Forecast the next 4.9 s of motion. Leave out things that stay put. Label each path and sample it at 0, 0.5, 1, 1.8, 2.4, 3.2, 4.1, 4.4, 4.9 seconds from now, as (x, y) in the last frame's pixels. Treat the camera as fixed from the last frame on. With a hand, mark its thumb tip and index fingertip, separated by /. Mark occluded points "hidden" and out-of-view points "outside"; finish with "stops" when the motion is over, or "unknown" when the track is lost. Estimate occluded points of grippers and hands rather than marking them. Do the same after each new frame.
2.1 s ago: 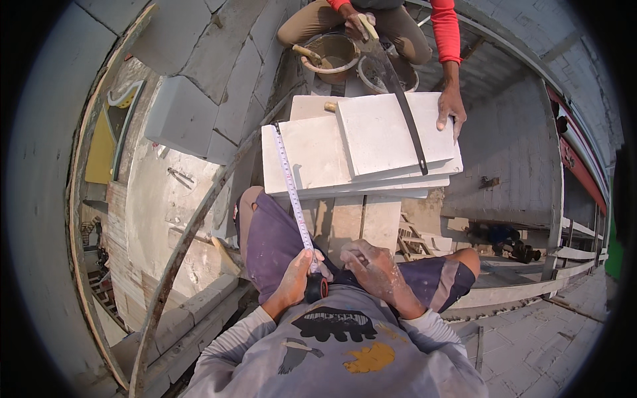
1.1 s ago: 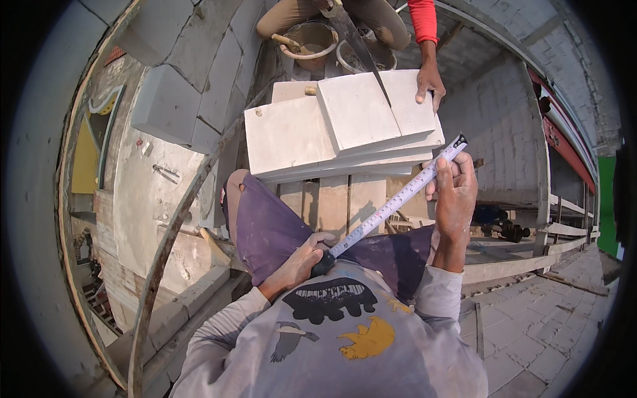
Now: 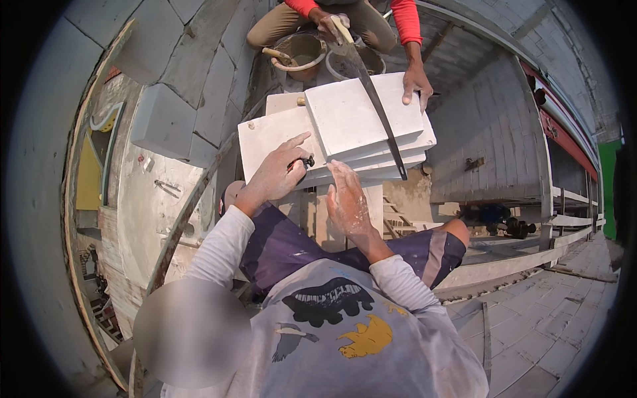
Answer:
tape measure: (304, 162) (315, 160) (315, 163) (317, 164) (326, 167) (335, 165) (323, 168) (320, 169) (321, 173)
left hand: (300, 166)/(306, 159) (311, 164)/(316, 157) (314, 163)/(319, 156) (313, 168)/(322, 157) (321, 169)/(325, 158) (328, 170)/(329, 165) (318, 178)/(323, 166) stops
right hand: (331, 191)/(332, 166) (326, 180)/(334, 149) (325, 180)/(330, 150) (326, 181)/(330, 150) (333, 180)/(335, 151) (335, 173)/(338, 148) (336, 186)/(334, 155) stops

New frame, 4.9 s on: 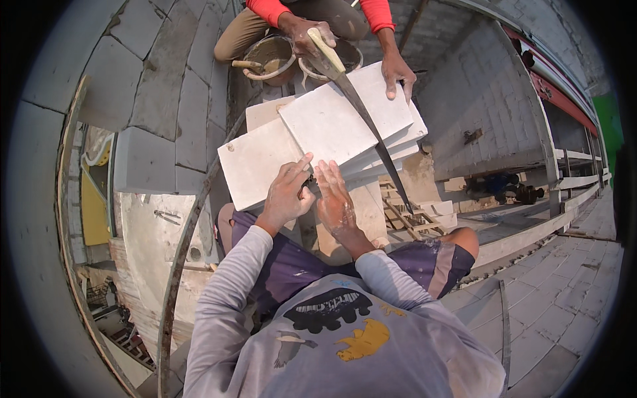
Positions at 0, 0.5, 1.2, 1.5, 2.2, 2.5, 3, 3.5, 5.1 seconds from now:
tape measure: (309, 184) (302, 178) (302, 181) (302, 178) (301, 175) (300, 177) (279, 143) (268, 188) (233, 180)
short white concrete block: (327, 124) (327, 124) (327, 124) (327, 124) (327, 124) (327, 124) (325, 126) (302, 148) (292, 162)
left hand: (301, 189)/(308, 172) (299, 188)/(305, 173) (298, 186)/(304, 172) (297, 189)/(304, 175) (297, 189)/(304, 174) (296, 186)/(305, 170) (277, 146)/(281, 136) (258, 179)/(265, 179) (244, 167)/(249, 171)
right hand: (324, 196)/(316, 166) (320, 192)/(313, 163) (323, 196)/(314, 166) (322, 193)/(313, 165) (326, 193)/(315, 165) (325, 194)/(315, 166) (328, 190)/(327, 161) (335, 155)/(346, 133) (308, 115)/(305, 110)

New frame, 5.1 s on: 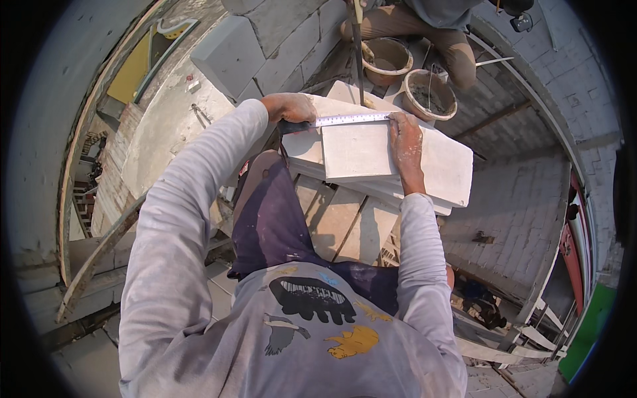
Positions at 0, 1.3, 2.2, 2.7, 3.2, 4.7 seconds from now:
tape measure: (295, 124) (296, 121) (299, 127) (306, 199) (313, 182) (312, 227)
short white concrete block: (358, 150) (358, 150) (358, 150) (358, 150) (368, 145) (409, 133)
left hand: (313, 121)/(314, 127) (314, 119)/(314, 121) (315, 125)/(312, 128) (319, 193)/(316, 197) (319, 170)/(322, 174) (324, 211)/(326, 221)
right hand: (393, 121)/(393, 116) (394, 119)/(395, 114) (394, 124)/(397, 120) (398, 193)/(402, 187) (393, 164)/(410, 153) (427, 162)/(459, 160)

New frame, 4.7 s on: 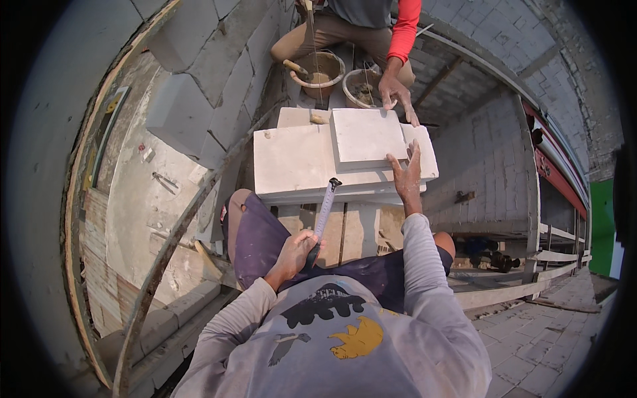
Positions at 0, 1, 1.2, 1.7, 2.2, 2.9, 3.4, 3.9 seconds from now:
tape measure: (312, 253) (284, 195) stops
left hand: (316, 234)/(321, 242) (277, 175)/(286, 178) stops
right hand: (390, 155)/(416, 142) (325, 265)/(330, 253) (325, 266)/(331, 254) (322, 268)/(326, 258) (324, 263)/(325, 255) (323, 267)/(323, 265) (321, 264)/(323, 263) (320, 262)/(324, 263)

